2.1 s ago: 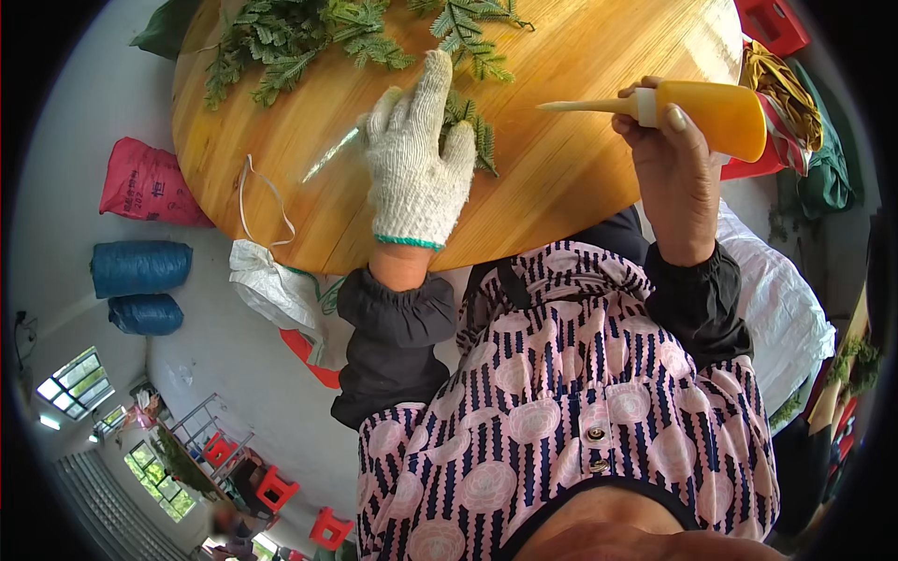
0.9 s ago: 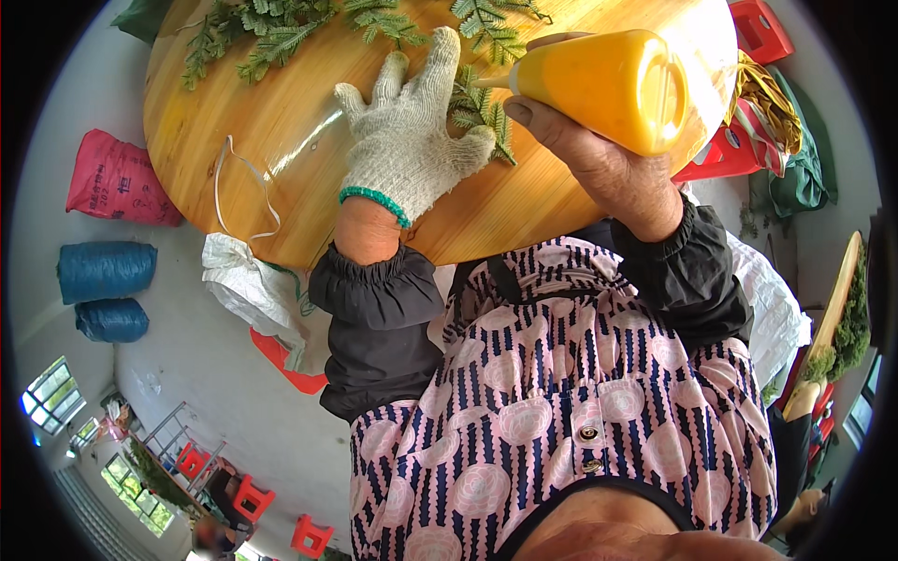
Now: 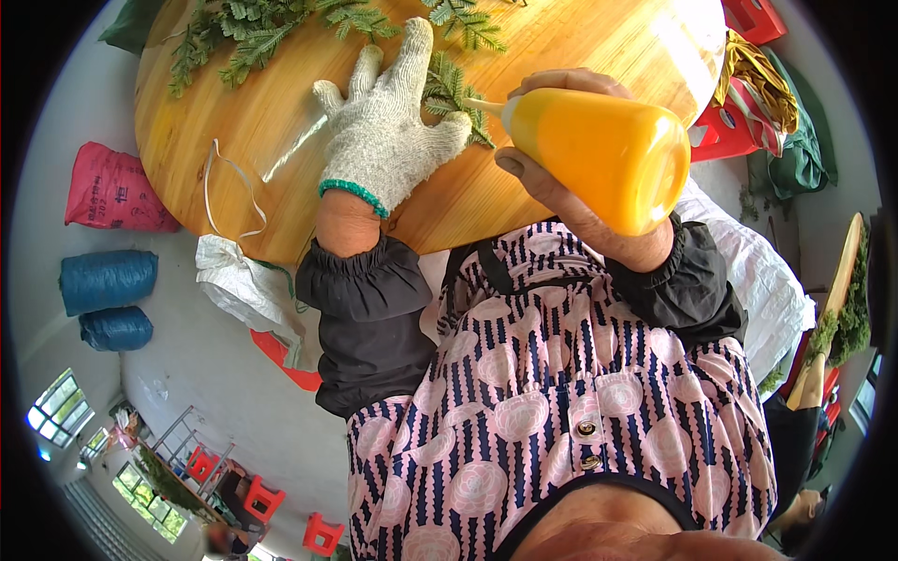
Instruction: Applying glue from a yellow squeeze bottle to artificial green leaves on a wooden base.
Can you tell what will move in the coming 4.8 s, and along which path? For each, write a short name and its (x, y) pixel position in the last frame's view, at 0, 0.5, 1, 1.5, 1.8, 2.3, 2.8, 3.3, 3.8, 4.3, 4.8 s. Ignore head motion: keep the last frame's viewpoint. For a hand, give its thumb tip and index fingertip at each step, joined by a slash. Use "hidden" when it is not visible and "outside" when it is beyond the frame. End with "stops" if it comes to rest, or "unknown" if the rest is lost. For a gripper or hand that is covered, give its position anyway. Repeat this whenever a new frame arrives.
yellow squeeze glue bottle: (596, 151) (613, 173) (610, 191) (663, 169) (691, 121) (687, 120) (684, 110) (686, 102) (675, 80) (581, 49) (562, 38)
green artificial fir sprig: (453, 95) (453, 95) (453, 95) (437, 113) (285, 129) (264, 177) (264, 126) stops
green artificial fir sprig: hidden hidden hidden hidden hidden hidden hidden (442, 43) (450, 72) stops
left hand: (453, 118)/(419, 28) (450, 116)/(441, 38) unknown
right hand: (499, 161)/(512, 102) (515, 174)/(545, 121) (519, 196)/(547, 140) (587, 178)/(601, 127) (658, 116)/(647, 86) (666, 113)/(653, 86) (662, 102)/(643, 75) (664, 96)/(640, 70) (616, 76)/(600, 42) (498, 90)/(495, 64) (490, 94)/(477, 71)

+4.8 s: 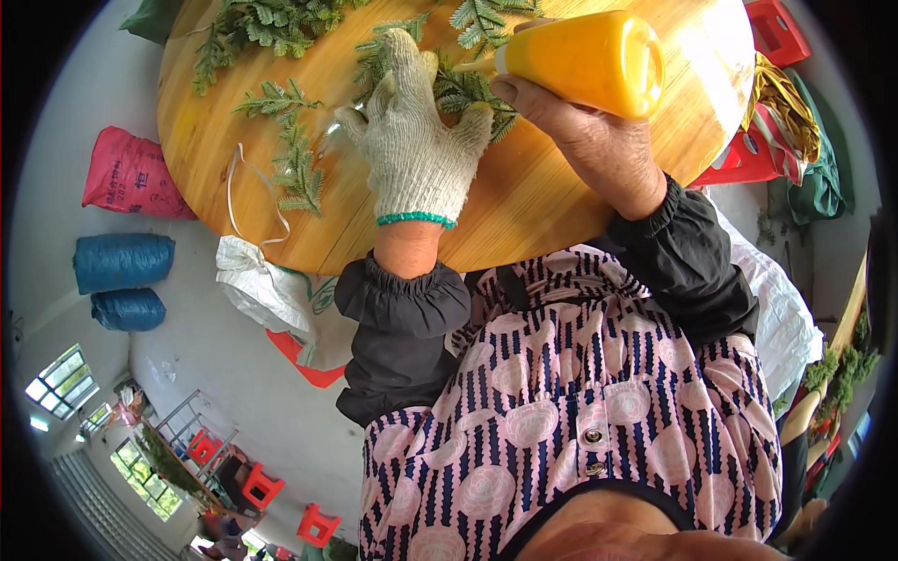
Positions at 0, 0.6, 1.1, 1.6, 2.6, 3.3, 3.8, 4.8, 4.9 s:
yellow squeeze glue bottle: (584, 62) (609, 91) (623, 99) (648, 123) (710, 112) (700, 106) (698, 101) (651, 103) (633, 96)
green artificial fir sprig: (466, 91) (466, 91) (466, 91) (466, 91) (427, 134) (341, 128) (289, 130) stops
green artificial fir sprig: (375, 55) (375, 55) (375, 55) (375, 55) (375, 55) (375, 55) (444, 135) (499, 136) (499, 136)
left hand: (478, 112)/(399, 40) (474, 111)/(403, 36) (460, 113)/(399, 39) (456, 117)/(398, 43) (402, 142)/(388, 75) (362, 89)/(329, 35) (377, 161)/(384, 96) (472, 159)/(423, 75) (478, 160)/(418, 76)
right hand: (511, 115)/(499, 93) (532, 126)/(523, 105) (543, 136)/(531, 121) (566, 150)/(576, 112) (690, 103)/(671, 79) (681, 98)/(667, 75) (676, 94)/(660, 72) (574, 129)/(574, 91) (555, 131)/(557, 94)

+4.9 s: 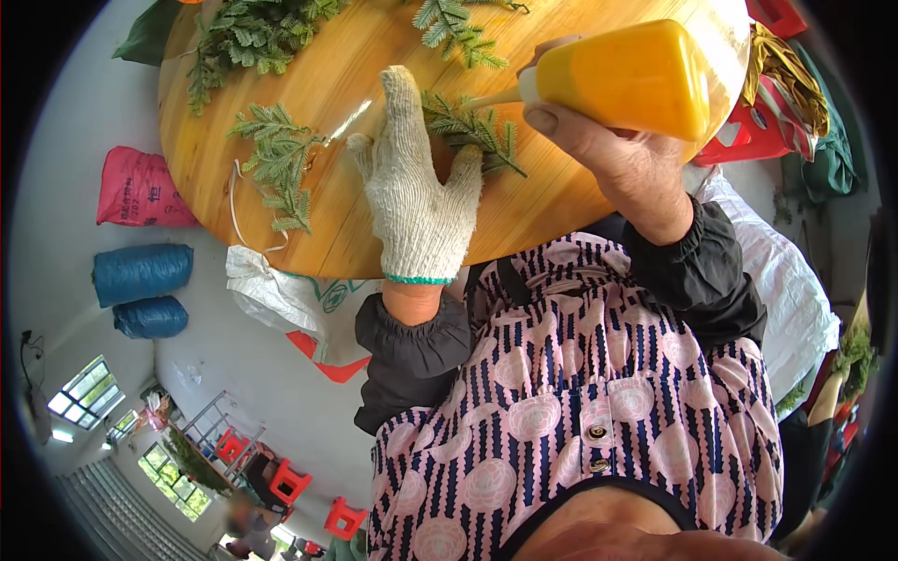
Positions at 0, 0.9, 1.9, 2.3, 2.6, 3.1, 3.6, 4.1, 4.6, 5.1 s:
yellow squeeze glue bottle: (622, 79) (626, 96) (641, 155) (637, 159) (643, 177) (651, 202) (666, 205) (752, 165) (535, 54) (533, 51)
green artificial fir sprig: (281, 171) (281, 171) (281, 171) (281, 171) (281, 171) (281, 171) (281, 171) (281, 171) (286, 158) (293, 144)
green artificial fir sprig: (282, 142) (282, 142) (282, 142) (282, 142) (282, 142) (282, 142) (282, 142) (282, 142) (282, 142) (277, 119)
left hand: (473, 154)/(403, 77) (470, 153)/(432, 89) (469, 141)/(441, 88) (471, 138)/(441, 86) (469, 135)/(442, 87) (460, 135)/(437, 83) (458, 128)/(438, 77) (447, 139)/(425, 94) (314, 148)/(273, 98) (276, 125)/(275, 80)
right hand: (543, 122)/(542, 83) (547, 143)/(550, 99) (543, 182)/(538, 164) (534, 191)/(538, 168) (550, 186)/(551, 151) (563, 202)/(570, 163) (572, 215)/(592, 167) (675, 128)/(695, 85) (580, 36)/outside (559, 46)/outside

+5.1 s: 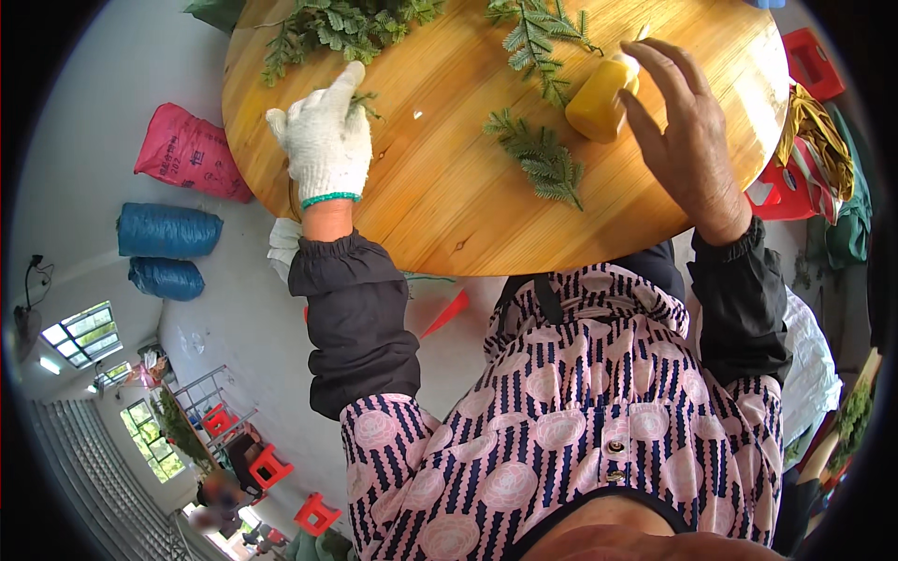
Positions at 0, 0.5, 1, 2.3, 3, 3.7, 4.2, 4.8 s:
yellow squeeze glue bottle: (603, 98) (603, 98) (603, 98) (603, 98) (603, 98) (603, 98) (608, 102) (735, 50)
green artificial fir sprig: (374, 131) (388, 117) (453, 190) (540, 303) (566, 391) (339, 330) (280, 308) hidden
green artificial fir sprig: (362, 105) (418, 80) (500, 190) (606, 305) (596, 382) (352, 332) (284, 310) hidden
green artificial fir sprig: (537, 156) (537, 156) (537, 156) (537, 156) (537, 156) (544, 168) (292, 309) hidden
left hand: (348, 113)/(355, 70) (391, 92)/(374, 38) (467, 141)/(476, 65) (601, 272)/(608, 266) (598, 343)/(645, 310) (528, 181)/(540, 104) (260, 299)/(247, 301) (246, 222)/(229, 205)
right hand: (628, 92)/(628, 44) (449, 94)/(463, 82) (505, 133)/(508, 119) (681, 261)/(674, 228) (761, 196)/(765, 192) (650, 92)/(611, 39) (637, 104)/(613, 60) (729, 69)/(709, 55)

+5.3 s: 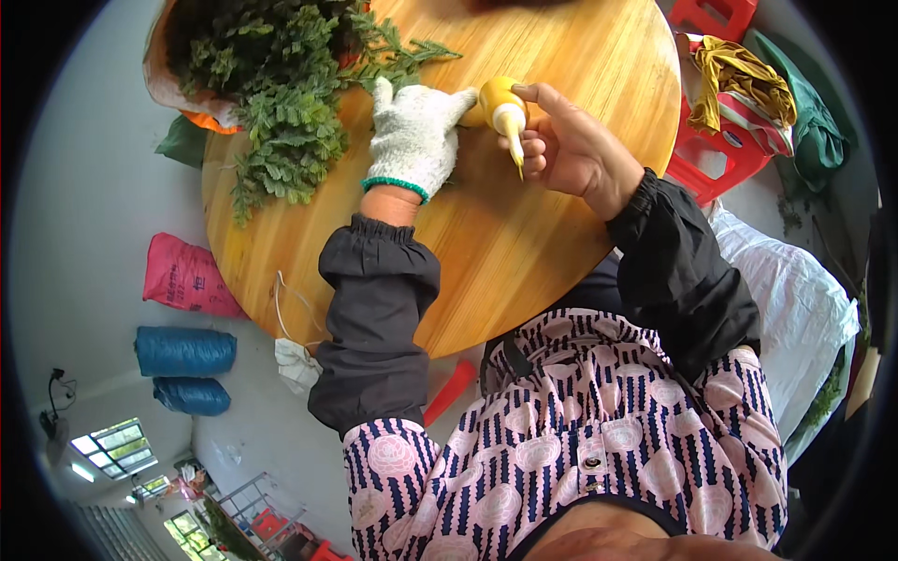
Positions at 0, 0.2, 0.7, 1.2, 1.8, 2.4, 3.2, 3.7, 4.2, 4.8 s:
yellow squeeze glue bottle: (502, 104) (507, 77) (518, 68) (518, 68) (518, 68) (518, 68) (520, 218) (546, 264) (589, 102) (557, 72)
yellow-tipped artificial fir sprig: (427, 173) (424, 183) (345, 189) stops
green artificial fir sprig: hidden hidden (326, 122) (470, 170) (467, 194) (465, 209) (438, 204) stops
left hand: (443, 126)/(469, 101) (409, 100)/(404, 67) (308, 101)/(291, 60) (466, 191)/(479, 111) (622, 369)/(645, 323) (461, 206)/(450, 145) (546, 260)/(485, 205) (566, 290)/(521, 225) (378, 234)/(329, 220) (420, 219)/(385, 196)
right hand: (515, 87)/(505, 125) (521, 63)/(493, 84) (541, 87)/(520, 107) (505, 190)/(488, 156) (634, 270)/(636, 258) (669, 164)/(671, 138) (517, 253)/(514, 185) (564, 274)/(512, 275) (559, 140)/(540, 80) (534, 65)/(508, 62)

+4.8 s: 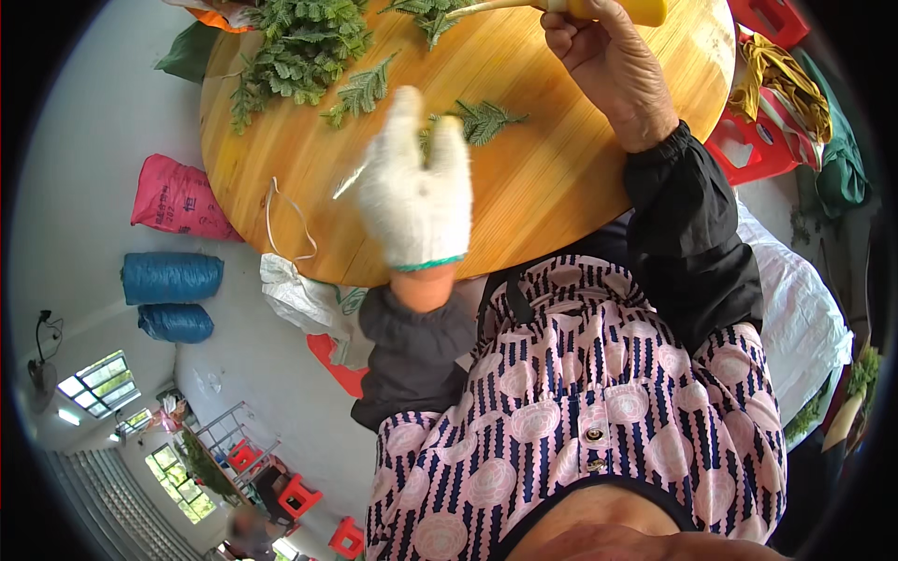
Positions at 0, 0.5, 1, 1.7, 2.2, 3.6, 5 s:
yellow squeeze glue bottle: (617, 8) (621, 18) (565, 66) (540, 62) (536, 68) (570, 69) (630, 94)
left hand: (444, 127)/(407, 97) (410, 116)/(393, 86) (477, 114)/(417, 53) (477, 111)/(424, 54) (479, 114)/(432, 60) (469, 127)/(432, 69) (458, 123)/(435, 68)
right hand: outside (581, 34)/outside (511, 103)/(506, 69) (495, 104)/(490, 73) (490, 108)/(486, 74) (600, 50)/(528, 51) (592, 143)/(581, 82)

